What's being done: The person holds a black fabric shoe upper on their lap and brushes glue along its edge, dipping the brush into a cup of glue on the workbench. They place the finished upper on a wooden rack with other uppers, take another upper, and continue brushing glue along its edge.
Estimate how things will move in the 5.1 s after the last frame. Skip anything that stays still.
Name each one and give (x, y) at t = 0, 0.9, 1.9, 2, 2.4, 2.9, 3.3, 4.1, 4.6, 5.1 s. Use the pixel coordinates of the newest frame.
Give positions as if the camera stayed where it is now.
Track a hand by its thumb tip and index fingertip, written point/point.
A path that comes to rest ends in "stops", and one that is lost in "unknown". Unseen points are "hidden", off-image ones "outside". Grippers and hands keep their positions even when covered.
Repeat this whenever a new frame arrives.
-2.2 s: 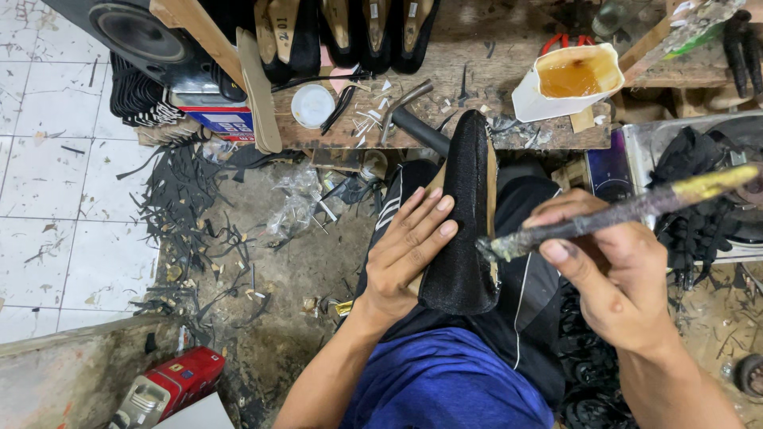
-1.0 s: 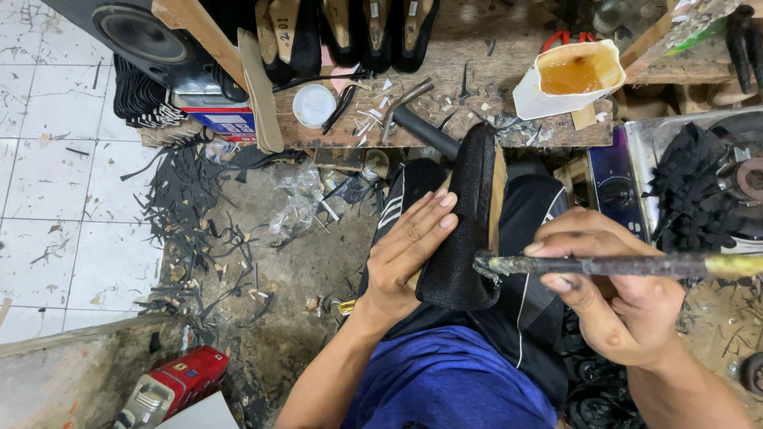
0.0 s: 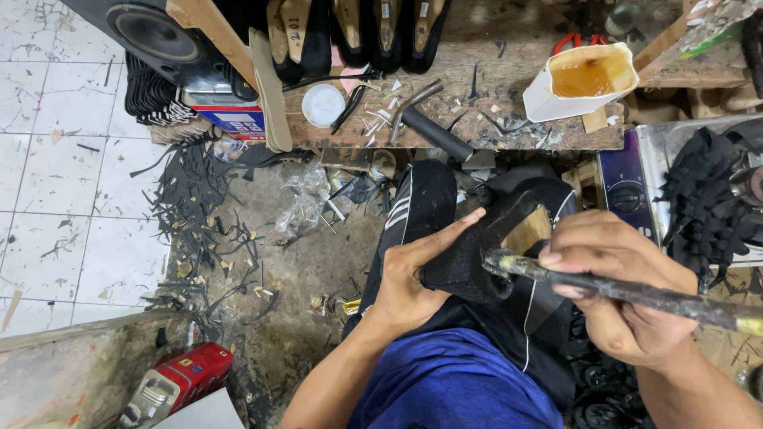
glue brush with yellow-tipped handle: (629, 293) (622, 276) (615, 263) (624, 227) (727, 29) (629, 22) (661, 42) (588, 169) (593, 187) (548, 218)
black shoe upper on a last: (486, 248) (474, 241) (464, 258) (462, 264) (438, 260) (409, 247) (436, 226) (445, 232) (445, 234) (440, 240)
left hand: (474, 278)/(473, 216) (460, 262)/(453, 244) (428, 215)/(435, 226) (426, 209)/(441, 214) (391, 200)/(441, 192) (379, 202)/(425, 198) (408, 182)/(425, 164) (425, 198)/(417, 167) (424, 202)/(414, 166) (414, 197)/(418, 169)
right hand: (558, 273)/(558, 258) (542, 238)/(543, 223) (540, 217)/(535, 200) (571, 207)/(560, 192) (673, 56)/(688, 43) (599, 55)/(612, 53) (596, 78)/(601, 77) (529, 154)/(540, 131) (518, 170)/(532, 145) (497, 178)/(499, 159)

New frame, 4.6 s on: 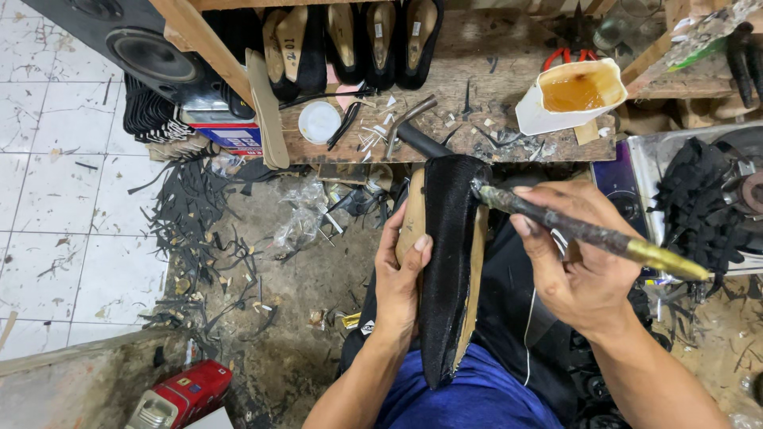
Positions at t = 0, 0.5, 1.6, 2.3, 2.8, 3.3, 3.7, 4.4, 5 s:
glue brush with yellow-tipped handle: (590, 232) (549, 263) (519, 292) (505, 347) (499, 373) (551, 226) (570, 199) (600, 167) (626, 220)
black shoe upper on a last: (448, 268) (444, 273) (440, 273) (430, 268) (428, 265) (436, 270) (434, 273) (438, 262) (444, 264)
left hand: (428, 239)/(416, 200) (417, 233)/(420, 203) (405, 231)/(414, 204) (395, 227)/(410, 198) (391, 226)/(402, 196) (406, 237)/(413, 204) (404, 241)/(413, 207) (413, 243)/(411, 194) (411, 242)/(420, 196)
right hand: (518, 213)/(530, 191) (498, 221)/(500, 207) (481, 263)/(482, 241) (472, 309)/(465, 282) (462, 329)/(457, 305) (492, 250)/(486, 229) (494, 218)/(498, 197) (536, 187)/(543, 173) (554, 214)/(554, 192)

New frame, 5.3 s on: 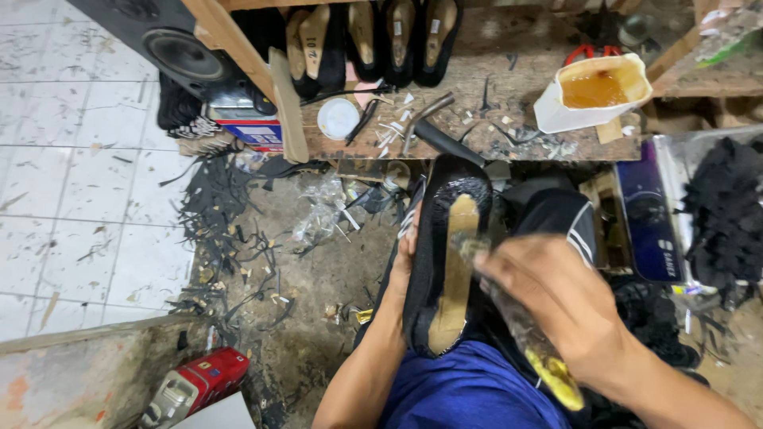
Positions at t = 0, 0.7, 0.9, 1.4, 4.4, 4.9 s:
glue brush with yellow-tipped handle: (520, 322) (590, 158) (506, 236) (540, 225) (600, 63) (600, 63)
black shoe upper on a last: (448, 255) (472, 264) (450, 240) (435, 237) outside hidden
left hand: (397, 236)/(429, 199) (437, 224)/(469, 210) (418, 199)/(460, 206) (412, 197)/(444, 201) unknown
right hand: (504, 294)/(502, 262) (553, 210)/(554, 198) (493, 276)/(484, 260) (526, 253)/(516, 232) outside (623, 184)/(633, 169)

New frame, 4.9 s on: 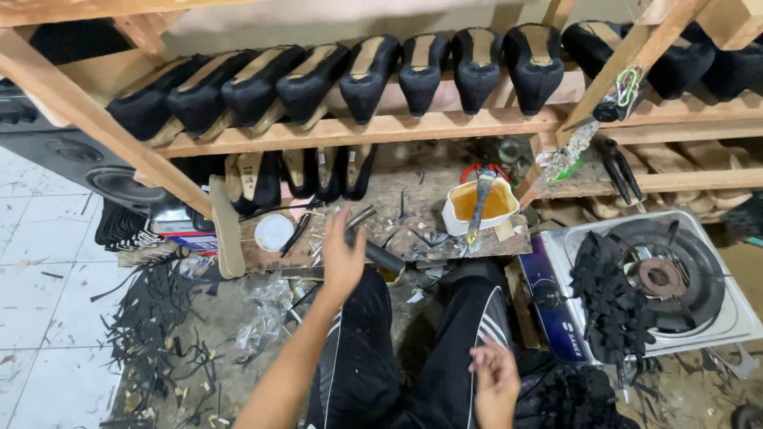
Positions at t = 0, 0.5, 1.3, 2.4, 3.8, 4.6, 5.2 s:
glue brush with yellow-tipped handle: (479, 207) (479, 207) (479, 207) (504, 184) (519, 197) (449, 331) (461, 321)
black shoe upper on a last: (356, 170) (353, 165) (367, 354) (332, 396) (345, 377) (364, 344) (368, 346)
left hand: (361, 231)/(344, 207) (339, 171)/(331, 177) (206, 409)/(256, 363) (238, 415)/(289, 400) (237, 394)/(288, 375) (227, 401)/(288, 386) (216, 419)/(265, 374)
right hand: (486, 345)/(494, 328) (459, 367)/(459, 350) outside/(353, 385) (469, 199)/(464, 189) (463, 233)/(476, 238) (300, 393)/(298, 377) (298, 387)/(294, 372)

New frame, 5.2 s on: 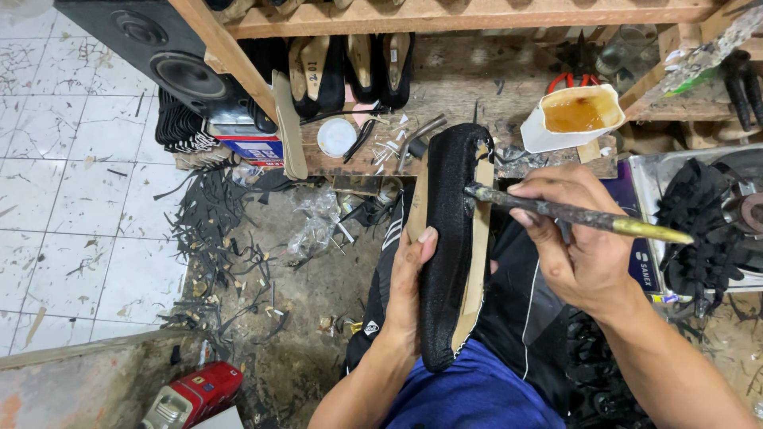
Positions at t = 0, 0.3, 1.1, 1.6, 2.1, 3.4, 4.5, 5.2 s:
glue brush with yellow-tipped handle: (577, 214) (565, 227) (561, 258) (549, 304) (528, 331) (609, 103) (591, 264) (573, 316)
black shoe upper on a last: (452, 244) (449, 240) (445, 236) (433, 234) (434, 236) (432, 216) (469, 213) (472, 218)
left hand: (429, 233)/(449, 212) (426, 230)/(453, 211) (417, 228)/(451, 218) (406, 226)/(446, 219) (403, 224)/(455, 222) (395, 218)/(405, 176) (445, 225)/(438, 170) (443, 222)/(444, 172)
right hand: (513, 209)/(521, 190) (506, 220)/(512, 201) (504, 242)/(509, 225) (491, 279)/(493, 265) (485, 304)/(483, 282) (585, 122)/(595, 119) (523, 252)/(525, 232) (511, 278)/(518, 265)

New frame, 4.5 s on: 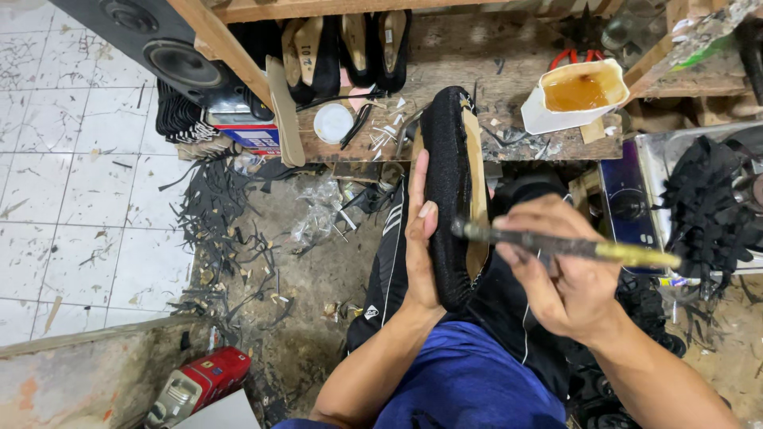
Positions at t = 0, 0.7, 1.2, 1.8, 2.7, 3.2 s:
glue brush with yellow-tipped handle: (565, 245) (550, 300) (553, 330) (520, 357) (490, 384) (517, 247)
black shoe upper on a last: (454, 197) (458, 202) (456, 204) (449, 209) (448, 219) (447, 221)
left hand: (427, 209)/(423, 152) (425, 206)/(430, 155) (422, 203)/(434, 155) (415, 201)/(434, 158) (412, 210)/(435, 170) (417, 215)/(434, 172)
right hand: (506, 235)/(507, 214) (495, 263)/(499, 249) (489, 286)/(487, 267) (480, 318)/(472, 293) (458, 338)/(461, 328) (477, 294)/(470, 274)

